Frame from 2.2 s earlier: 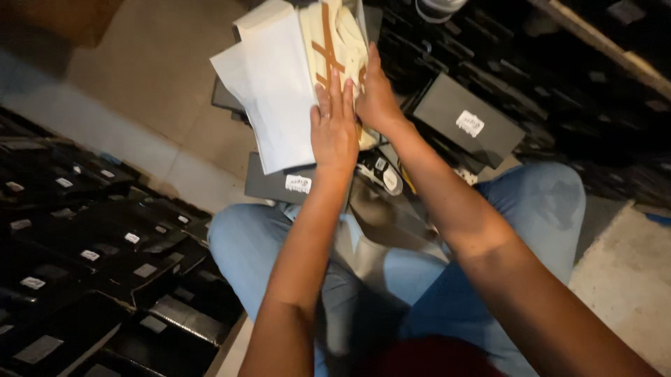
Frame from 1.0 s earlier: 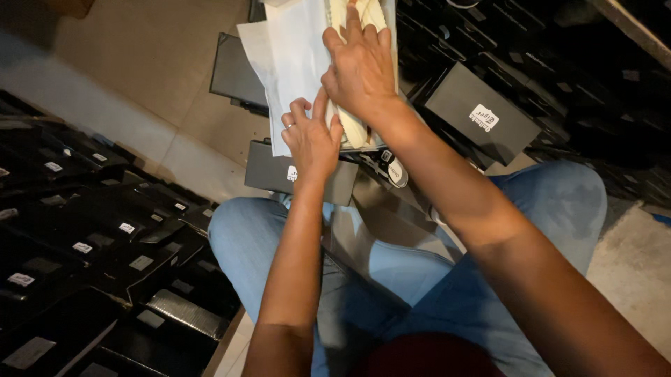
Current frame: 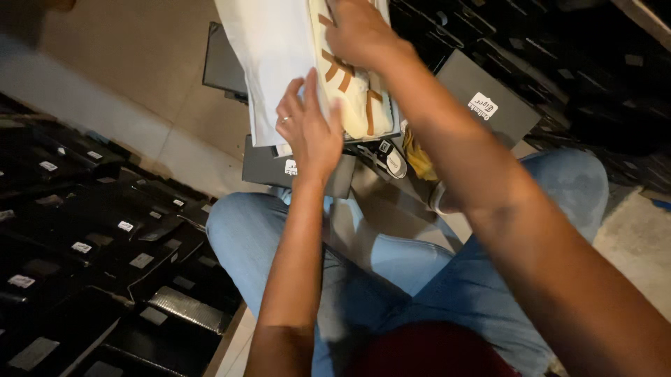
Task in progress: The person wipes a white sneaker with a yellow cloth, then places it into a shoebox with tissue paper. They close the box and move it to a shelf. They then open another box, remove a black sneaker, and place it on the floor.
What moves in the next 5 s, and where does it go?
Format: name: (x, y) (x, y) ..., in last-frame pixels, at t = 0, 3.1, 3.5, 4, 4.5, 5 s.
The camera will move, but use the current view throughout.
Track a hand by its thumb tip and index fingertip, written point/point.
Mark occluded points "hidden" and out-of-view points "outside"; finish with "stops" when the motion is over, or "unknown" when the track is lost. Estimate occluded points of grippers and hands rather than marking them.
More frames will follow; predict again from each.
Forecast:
black shoebox: (329, 63) hidden (335, 66) (345, 66) (342, 63) (352, 57)
cream sneaker with brown stripes: (338, 71) (336, 40) (347, 59) (347, 59) hidden hidden
white tissue paper: (273, 58) (273, 58) (292, 75) (323, 75) (425, 40) (432, 43)
left hand: (336, 107)/(313, 78) (362, 69)/(331, 34) (293, 103)/(267, 103) (285, 94)/(272, 116) (425, 62)/(407, 69) (377, 56)/(396, 46)

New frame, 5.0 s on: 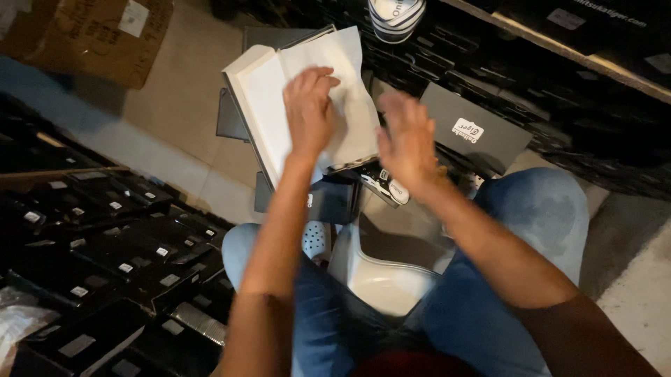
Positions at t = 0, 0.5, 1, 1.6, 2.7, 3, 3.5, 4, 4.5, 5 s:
black shoebox: (306, 105) (308, 108) (319, 120) (320, 130) (319, 138) (323, 137) (327, 138) (327, 140) (317, 146) (304, 132)
white tissue paper: (335, 92) (336, 103) (343, 104) (305, 104) (291, 116) (289, 118) (295, 119) (298, 118) (287, 135) (287, 135)
left hand: (328, 102)/(341, 92) (340, 91)/(355, 80) (339, 91)/(345, 69) (276, 110)/(276, 82) (297, 117)/(282, 107) (286, 119)/(279, 101) (278, 120)/(274, 119) (269, 122)/(270, 109) (243, 159)/(234, 152) (206, 170)/(218, 149)
right hand: (379, 137)/(382, 104) (353, 170)/(356, 134) (352, 156)/(368, 119) (325, 107)/(326, 78) (295, 120)/(288, 99) (304, 106)/(294, 93) (337, 104)/(317, 90) (359, 88)/(351, 80) (367, 174)/(389, 147) (404, 134)/(397, 127)

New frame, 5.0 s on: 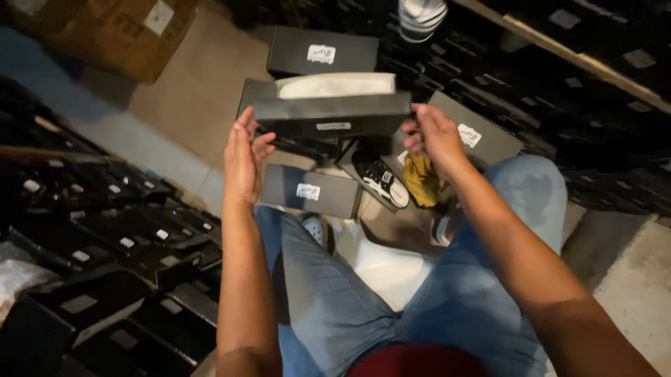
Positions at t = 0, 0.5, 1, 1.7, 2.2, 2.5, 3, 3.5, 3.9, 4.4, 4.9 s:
black shoebox: (332, 108) (335, 100) (327, 105) (316, 112) (311, 111) (301, 103) (301, 101) (381, 142) (533, 245) (550, 266) (558, 254)
left hand: (241, 129)/(250, 117) (294, 94)/(263, 74) (287, 82)/(273, 67) (290, 96)/(267, 63) (336, 123)/(273, 128) (350, 137)/(283, 111) (338, 141)/(288, 113) (374, 209)/(351, 144) (464, 303)/(523, 257) (469, 313)/(551, 277) (497, 303)/(489, 221)
right hand: (421, 117)/(413, 114) (394, 106)/(401, 81) (379, 111)/(394, 86) (357, 137)/(367, 98) (346, 164)/(361, 130) (339, 184)/(346, 142) (343, 147)/(342, 136) (394, 204)/(390, 196) (469, 303)/(462, 289) (566, 318)/(614, 259) (588, 307)/(630, 253)

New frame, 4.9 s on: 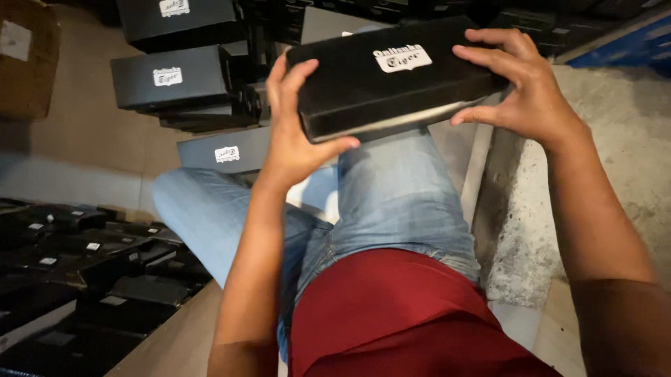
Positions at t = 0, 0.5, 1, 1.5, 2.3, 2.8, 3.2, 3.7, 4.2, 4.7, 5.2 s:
black shoebox: (396, 82) (380, 62) (370, 64) (369, 66) (366, 94) (371, 92) (380, 90) (381, 83) (381, 98) (473, 97) outside
left hand: (361, 151)/(316, 71) (323, 88)/(285, 48) (314, 79)/(275, 50) (288, 96)/(267, 40) (273, 127)/(281, 102) (304, 142)/(274, 112) (314, 120)/(290, 94) (332, 99)/(283, 117) (290, 93)/(280, 91) (344, 105)/(334, 89) (272, 139)/(275, 137)
right hand: (454, 129)/(459, 55) (434, 46)/outside (418, 37)/outside (424, 45)/(457, 3) (470, 75)/(449, 62) (462, 100)/(462, 41) (422, 76)/outside (341, 100)/(343, 46) (434, 112)/(466, 76) (556, 127)/(559, 130) outside

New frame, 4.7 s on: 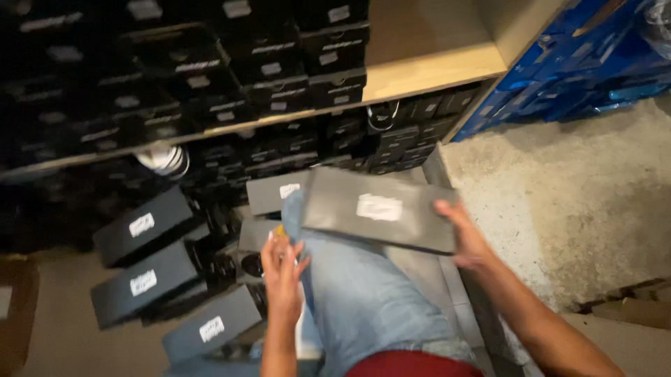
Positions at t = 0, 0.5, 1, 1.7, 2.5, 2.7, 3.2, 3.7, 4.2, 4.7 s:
black shoebox: (380, 209) (482, 62) (489, 36) (469, 4) hidden hidden hidden hidden hidden hidden
black shoebox: (145, 284) (145, 284) (145, 284) (145, 284) (145, 284) (145, 284) (160, 278) (171, 276) (269, 241) (343, 256)
left hand: (286, 258)/(277, 246) (245, 299)/(248, 296) (251, 301)/(255, 300) (251, 283)/(262, 277) (159, 293)/(164, 291) (103, 320)/(106, 315) (131, 333)/(134, 326) (128, 332)/(131, 327) (142, 333)/(155, 293) (293, 355)/(216, 301)
right hand: (439, 211)/(451, 206) (526, 94)/(526, 107) (511, 55)/(545, 69) (455, 51)/(470, 9) (369, 61)/(386, 31) (260, 150)/(266, 135) (161, 264)/(204, 243) (163, 270)/(200, 249) (280, 248)/(274, 198) (406, 281)/(393, 209)

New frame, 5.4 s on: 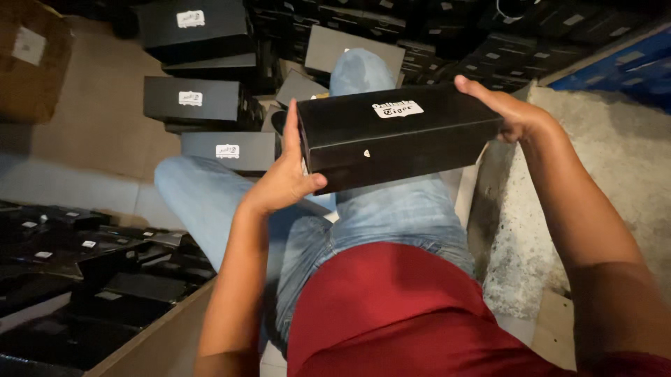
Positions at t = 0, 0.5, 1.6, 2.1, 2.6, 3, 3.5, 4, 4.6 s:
black shoebox: (398, 134) (384, 143) (373, 135) (375, 120) (379, 118) (380, 117) (374, 117) (370, 115) (341, 88)
white tissue paper: hidden hidden (386, 165) (362, 162) (371, 117) (395, 91) stops
black sneaker with white stripes: hidden hidden hidden hidden (395, 149) (395, 149) (386, 150) (377, 142) (364, 111)
left hand: (336, 180)/(299, 100) (331, 189)/(310, 124) (257, 99)/(264, 95) (284, 143)/(240, 95) (335, 158)/(323, 141) (307, 124)/(310, 137) (293, 144)/(270, 120) (295, 120)/(309, 149) (270, 108)/(284, 132)
right hand: (450, 85)/(452, 114) (452, 188)/(442, 124) (442, 93)/(478, 45) (405, 187)/(379, 149) (416, 100)/(399, 95) (427, 91)/(427, 67) (429, 177)/(411, 137) (422, 145)/(418, 124) (450, 143)/(448, 130)

